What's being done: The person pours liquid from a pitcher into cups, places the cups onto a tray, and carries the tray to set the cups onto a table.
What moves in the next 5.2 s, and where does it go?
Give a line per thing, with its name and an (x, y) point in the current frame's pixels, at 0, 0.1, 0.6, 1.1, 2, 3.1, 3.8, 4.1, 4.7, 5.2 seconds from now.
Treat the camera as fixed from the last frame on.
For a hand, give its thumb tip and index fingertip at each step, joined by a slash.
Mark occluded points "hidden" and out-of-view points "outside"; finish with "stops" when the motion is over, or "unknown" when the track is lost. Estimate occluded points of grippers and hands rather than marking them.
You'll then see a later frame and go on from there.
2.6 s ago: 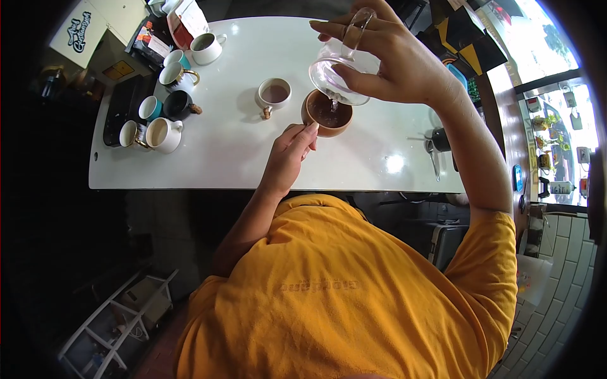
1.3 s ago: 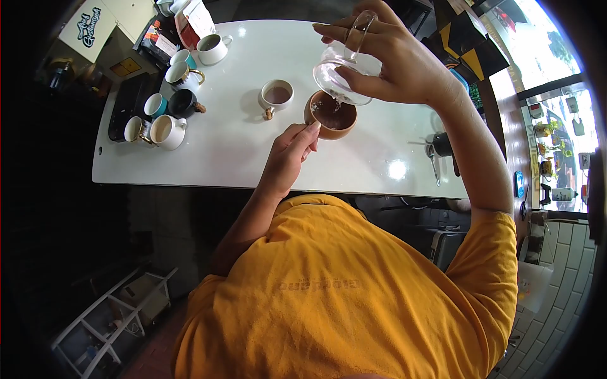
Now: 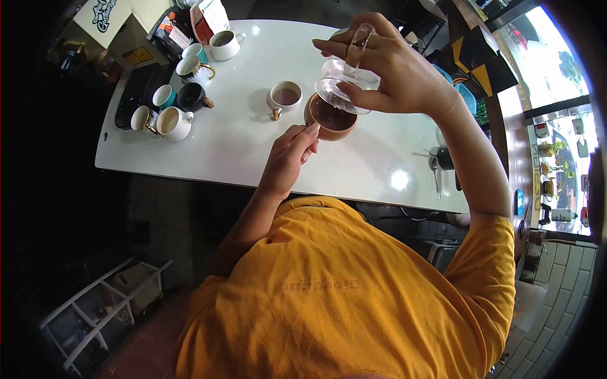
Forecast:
clear glass pitcher: (347, 83) (346, 83) (343, 79) (329, 50) (281, 85) (297, 58) (394, 114) (401, 129) (404, 130) (407, 131)
brown ceramic cup: (331, 117) (329, 116) (327, 112) (287, 115) (233, 131) (255, 122) (321, 120) (326, 111) (321, 102) (319, 102)
left hand: (312, 126)/(315, 146) (311, 127)/(313, 146) (309, 122)/(314, 141) (268, 133)/(277, 147) (218, 154)/(229, 167) (238, 140)/(245, 155) (308, 131)/(314, 140) (318, 123)/(322, 132) (317, 113)/(322, 123) (316, 112)/(319, 122)
right hand: (346, 82)/(329, 51) (343, 82)/(329, 52) (339, 77)/(328, 53) (332, 37)/(327, 26) (279, 86)/(265, 68) (292, 71)/(280, 49) (410, 107)/(408, 106) (416, 126)/(411, 124) (420, 128)/(409, 133) (425, 128)/(417, 128)

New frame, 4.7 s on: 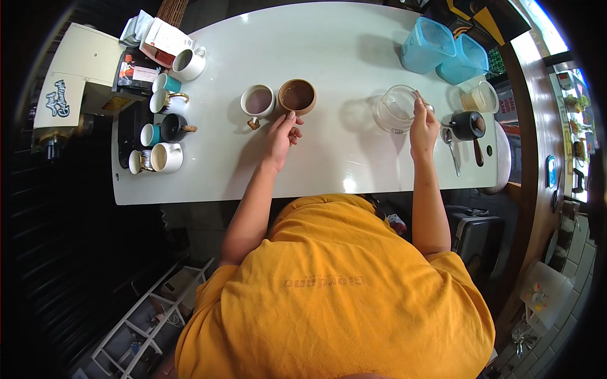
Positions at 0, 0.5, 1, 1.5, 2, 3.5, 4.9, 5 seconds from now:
round dark serving tray: hidden hidden hidden hidden hidden outside (273, 369) (273, 370)
left hand: (291, 113)/(301, 122) (292, 112)/(299, 120) (286, 117)/(295, 119) (289, 115)/(295, 118) (258, 157)/(250, 149) (260, 365)/(256, 358) outside outside
right hand: (418, 102)/(408, 110) (426, 101)/(418, 100) (429, 102)/(420, 103) (432, 102)/(422, 102) (421, 138)/(421, 132) (223, 248)/(207, 241) (257, 341)/(259, 331) (256, 340)/(261, 333)

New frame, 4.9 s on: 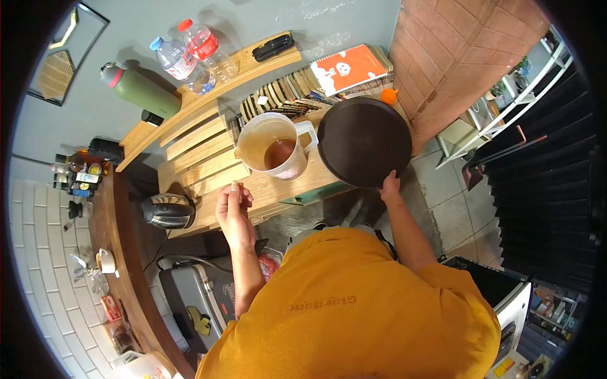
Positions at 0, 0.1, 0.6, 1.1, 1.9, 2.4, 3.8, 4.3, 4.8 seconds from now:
round dark serving tray: (364, 142) (366, 141) (392, 167) (442, 269) outside outside (429, 376) outside outside
left hand: (233, 186)/(241, 187) (234, 191)/(241, 192) (261, 169)/(267, 173) (382, 192)/(389, 195) (444, 344)/(442, 334) (454, 343)/(450, 336) (449, 337)/(450, 331) (445, 344)/(447, 338) (442, 346)/(445, 340)
right hand: (394, 170)/(391, 177) (395, 172)/(389, 177) (434, 195)/(427, 197) (442, 315)/(437, 306) outside outside outside outside outside

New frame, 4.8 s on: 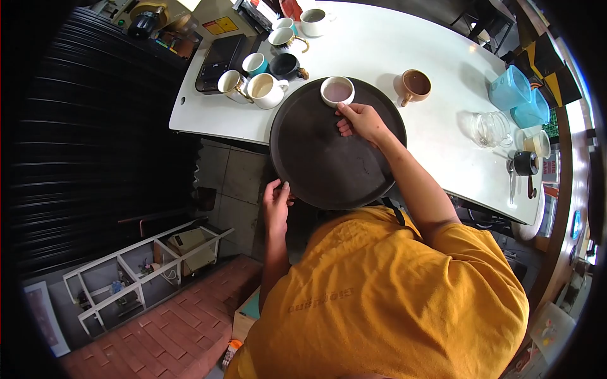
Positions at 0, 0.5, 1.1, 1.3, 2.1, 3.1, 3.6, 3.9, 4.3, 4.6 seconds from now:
brown ceramic cup: (414, 85) (414, 85) (414, 85) (415, 86) (416, 100) (319, 134) (314, 135) (315, 136) (312, 140) (313, 147)
white cup with wooden handle: (337, 92) (336, 93) (343, 85) (343, 85) (343, 85) (343, 85) (343, 85) (343, 85) (356, 74) (355, 76)
round dark serving tray: (338, 143) (338, 143) (341, 140) (341, 139) (347, 132) (348, 129) (348, 129) (348, 129) (351, 126) (353, 131)
left hand: (287, 184)/(283, 179) (286, 183)/(283, 180) (289, 179)/(286, 175) (289, 178)/(288, 175) (298, 170)/(296, 167) (280, 186)/(284, 183) (286, 189)/(288, 186) (296, 173)/(302, 173) (303, 161)/(297, 171) (305, 171)/(296, 179)
right hand: (339, 103)/(338, 118) (342, 107)/(342, 119) (411, 96)/(413, 102) (407, 94)/(404, 102) (418, 115)/(410, 127) (328, 147)/(331, 161) (327, 146)/(336, 155) (391, 91)/(396, 91) (392, 87)/(391, 77) (396, 87)/(394, 80)

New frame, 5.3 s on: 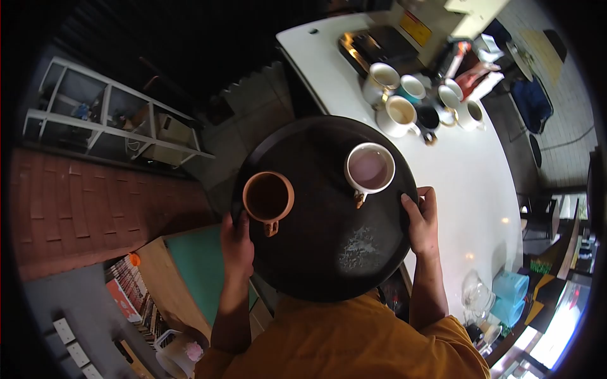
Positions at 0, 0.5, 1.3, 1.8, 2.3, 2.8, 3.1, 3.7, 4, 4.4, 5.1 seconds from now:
brown ceramic cup: (268, 197) (167, 159) (175, 41) outside outside outside outside outside outside outside (474, 12)
white cup with wooden handle: (369, 168) (173, 109) outside outside outside outside outside outside outside outside (488, 8)
round dark serving tray: (324, 208) (193, 164) (202, 30) outside outside outside outside outside outside outside (470, 12)
left hand: (242, 211)/(246, 207) (146, 179)/(150, 172) (160, 51)/(163, 50) outside/(198, 0) outside outside outside outside outside outside (467, 5)/(467, 8)
right hand: (407, 196)/(410, 195) (253, 125)/(267, 119) (243, 3)/(252, 5) outside outside outside outside outside outside outside (485, 26)/(485, 31)

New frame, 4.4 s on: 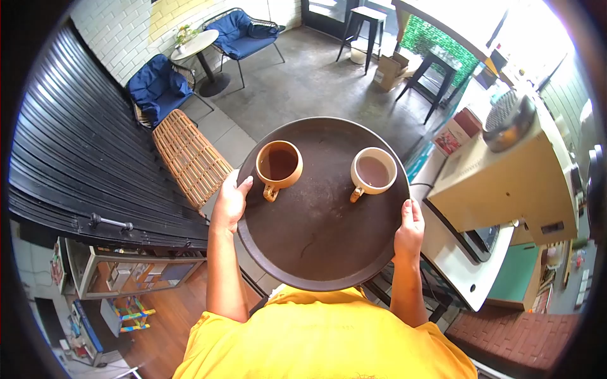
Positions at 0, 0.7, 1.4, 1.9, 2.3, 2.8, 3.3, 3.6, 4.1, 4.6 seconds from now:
brown ceramic cup: (279, 165) (255, 71) (228, 37) (217, 31) (206, 32) (177, 44) (167, 43) (168, 44) stops
white cup with wooden handle: (374, 171) (316, 63) (266, 23) (239, 10) (221, 12) (198, 10) (199, 29) (198, 40) stops
round dark serving tray: (322, 204) (284, 85) (248, 38) (237, 27) (223, 26) (192, 37) (181, 39) (181, 41) stops
left hand: (252, 179)/(250, 169) (239, 86)/(250, 88) (219, 43)/(226, 44) (214, 35)/(219, 34) (205, 34)/(208, 34) (176, 45)/(179, 46) (169, 43)/(171, 42) (171, 42)/(172, 43) stops
right hand: (407, 202)/(399, 193) (342, 69)/(341, 72) (271, 15)/(277, 15) (240, 9)/(239, 16) (223, 10)/(224, 16) (201, 9)/(201, 14) (200, 28)/(202, 32) (200, 37)/(201, 41) (198, 41)/(200, 45) (199, 42)/(201, 46)

